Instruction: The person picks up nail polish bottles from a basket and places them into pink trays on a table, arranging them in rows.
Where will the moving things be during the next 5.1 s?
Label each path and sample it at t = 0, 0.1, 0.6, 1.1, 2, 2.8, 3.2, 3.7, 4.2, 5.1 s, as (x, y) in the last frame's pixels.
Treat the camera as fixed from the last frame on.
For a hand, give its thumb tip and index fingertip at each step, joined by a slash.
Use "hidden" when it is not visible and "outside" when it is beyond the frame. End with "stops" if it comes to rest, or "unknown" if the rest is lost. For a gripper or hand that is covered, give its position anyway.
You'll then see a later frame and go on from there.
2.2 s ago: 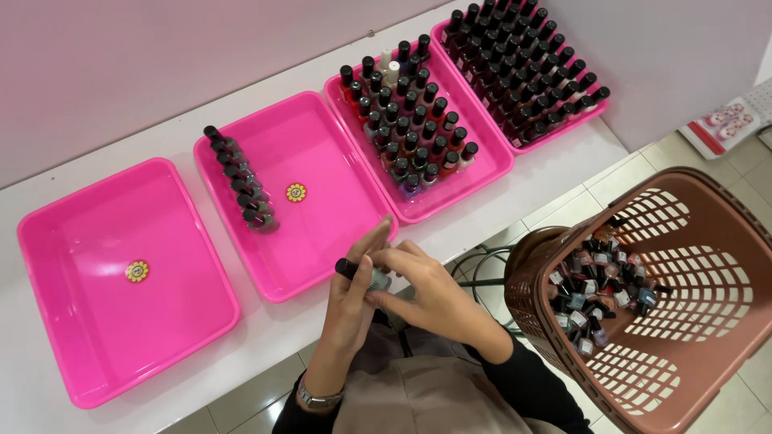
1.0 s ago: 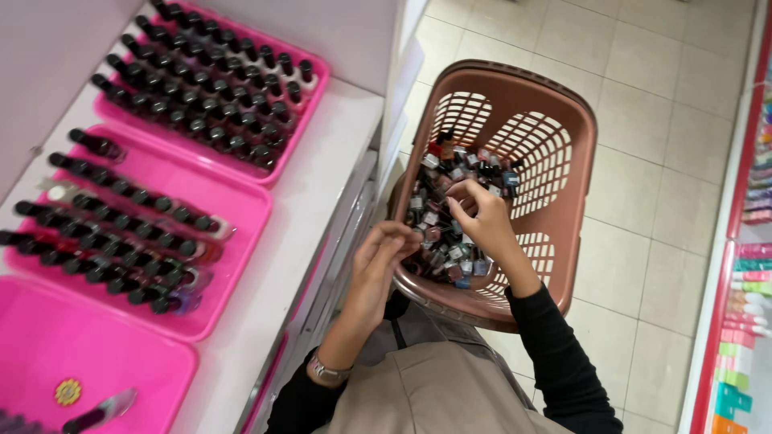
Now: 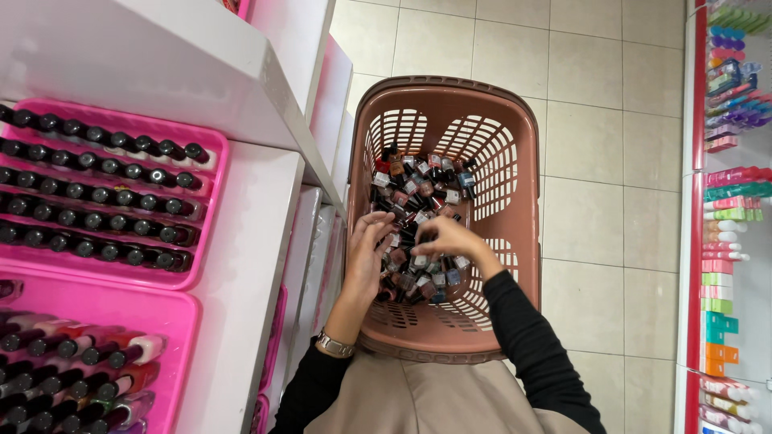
olive green nail polish bottle: (422, 251) (418, 246) (405, 250) (394, 234) (395, 241) (409, 253) (395, 240) hidden hidden hidden
teal green nail polish bottle: hidden hidden hidden hidden (432, 269) (419, 259) (402, 246) (388, 244) (379, 244) (380, 243)
left hand: (382, 223)/(385, 215) (385, 219)/(395, 207) (404, 231)/(417, 225) (380, 214)/(408, 218) (384, 225)/(410, 224) (432, 271)/(426, 236) (417, 238)/(413, 227) (381, 222)/(390, 219) (373, 222)/(379, 219) (374, 221)/(380, 220)
right hand: (414, 253)/(415, 247) (418, 241)/(415, 231) (411, 246)/(405, 226) (418, 264)/(421, 265) (437, 263)/(425, 252) (412, 259)/(413, 232) (442, 238)/(442, 236) (432, 293)/(429, 293) (448, 263)/(445, 267) (425, 296)/(427, 299)

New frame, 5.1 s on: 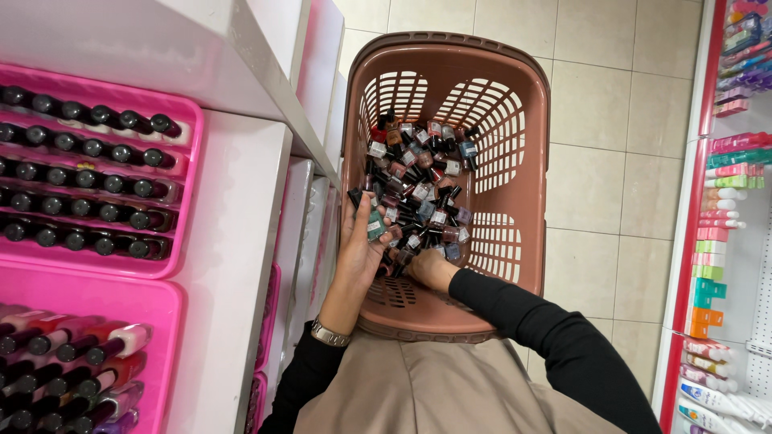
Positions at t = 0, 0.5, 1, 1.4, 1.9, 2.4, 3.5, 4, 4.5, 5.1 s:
olive green nail polish bottle: hidden hidden hidden (399, 223) (394, 228) (381, 226) (379, 217) (373, 214) stops
teal green nail polish bottle: (372, 221) (371, 221) (385, 218) (411, 231) (401, 229) (389, 226) (386, 216) (382, 212) (384, 217) (380, 210)
blue nail polish bottle: hidden hidden (427, 247) (428, 230) (411, 231) (398, 230) (395, 218) (391, 214) (394, 217) (388, 211)
grey nail polish bottle: hidden hidden hidden hidden hidden hidden hidden hidden (430, 125) (428, 157)
left hand: (365, 197)/(372, 195) (364, 197)/(371, 195) (386, 204)/(388, 195) (409, 222)/(414, 205) (423, 250)/(412, 217) (413, 243)/(400, 209) (413, 227)/(401, 202) (408, 219)/(395, 197) (407, 225)/(395, 201) (406, 219)/(389, 197)
right hand: (420, 268)/(421, 272) (427, 274)/(426, 267) (436, 228)/(420, 221) (433, 209)/(426, 207) (408, 223)/(411, 219) (428, 155)/(427, 145) (414, 167)/(409, 159) (411, 143)/(415, 138) (416, 122)/(423, 123) (420, 142)/(421, 142)

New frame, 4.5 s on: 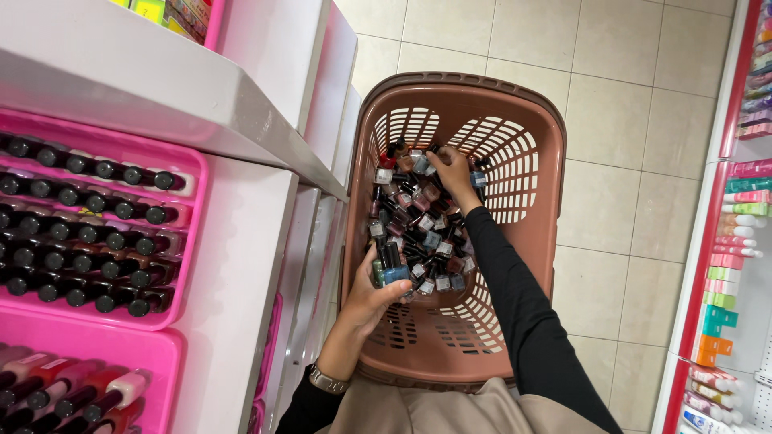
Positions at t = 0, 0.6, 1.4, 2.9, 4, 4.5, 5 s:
olive green nail polish bottle: (378, 269) (374, 264) (373, 264) (374, 264) (305, 399) outside outside
teal green nail polish bottle: (386, 268) (382, 261) (381, 258) (389, 265) (314, 422) outside outside
grey nail polish bottle: (439, 157) (435, 201) hidden hidden hidden hidden hidden
left hand: (409, 280)/(398, 249) (408, 275)/(393, 245) (406, 272)/(389, 250) (369, 250)/(386, 247) (288, 419)/(299, 357) outside outside
right hand: (425, 153)/(432, 154) (427, 186)/(429, 184) (416, 244)/(420, 226) (408, 254)/(407, 241) (299, 424)/(284, 388) outside outside

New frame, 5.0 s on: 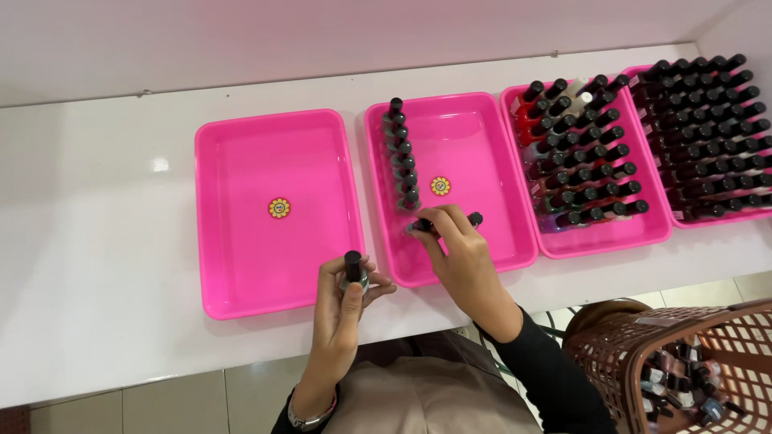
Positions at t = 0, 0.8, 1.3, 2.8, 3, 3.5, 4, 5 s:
pale grey-blue nail polish bottle: (472, 221) (472, 221) (472, 221) (425, 254) (418, 253) stops
olive green nail polish bottle: (352, 274) (385, 271) (420, 243) (413, 234) stops
left hand: (355, 286)/(364, 263) (384, 281)/(387, 256) (396, 260)/(387, 238) (393, 248)/(400, 235) (394, 248)/(400, 236) (392, 250)/(399, 237) (393, 250)/(400, 235) (389, 248)/(386, 218)
right hand: (416, 229)/(417, 216) (418, 236)/(424, 215) (426, 247)/(421, 229) (425, 265)/(429, 239) (420, 261)/(429, 234) (417, 263)/(427, 211) (419, 263)/(428, 209) (447, 265)/(453, 230)

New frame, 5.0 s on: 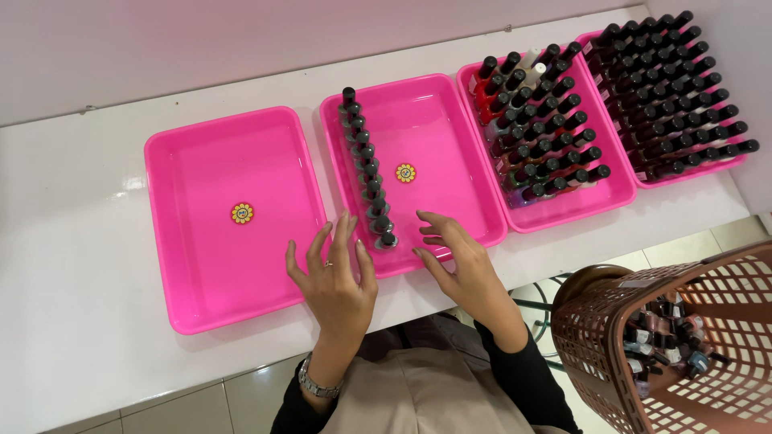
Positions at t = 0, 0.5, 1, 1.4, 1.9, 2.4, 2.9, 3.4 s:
left hand: (355, 243)/(346, 212) (372, 246)/(369, 233) (650, 335)/(656, 325) (750, 382)/(758, 380) (719, 353)/(723, 353) (723, 359)/(724, 355) (712, 366)/(708, 354) (715, 328)/(707, 352)
right hand: (416, 252)/(418, 216) (420, 259)/(417, 225) (641, 318)/(645, 290) (738, 380)/(741, 367) (630, 363)/(626, 356) (631, 361)/(631, 359) (734, 347)/(705, 342) (630, 366)/(633, 359)

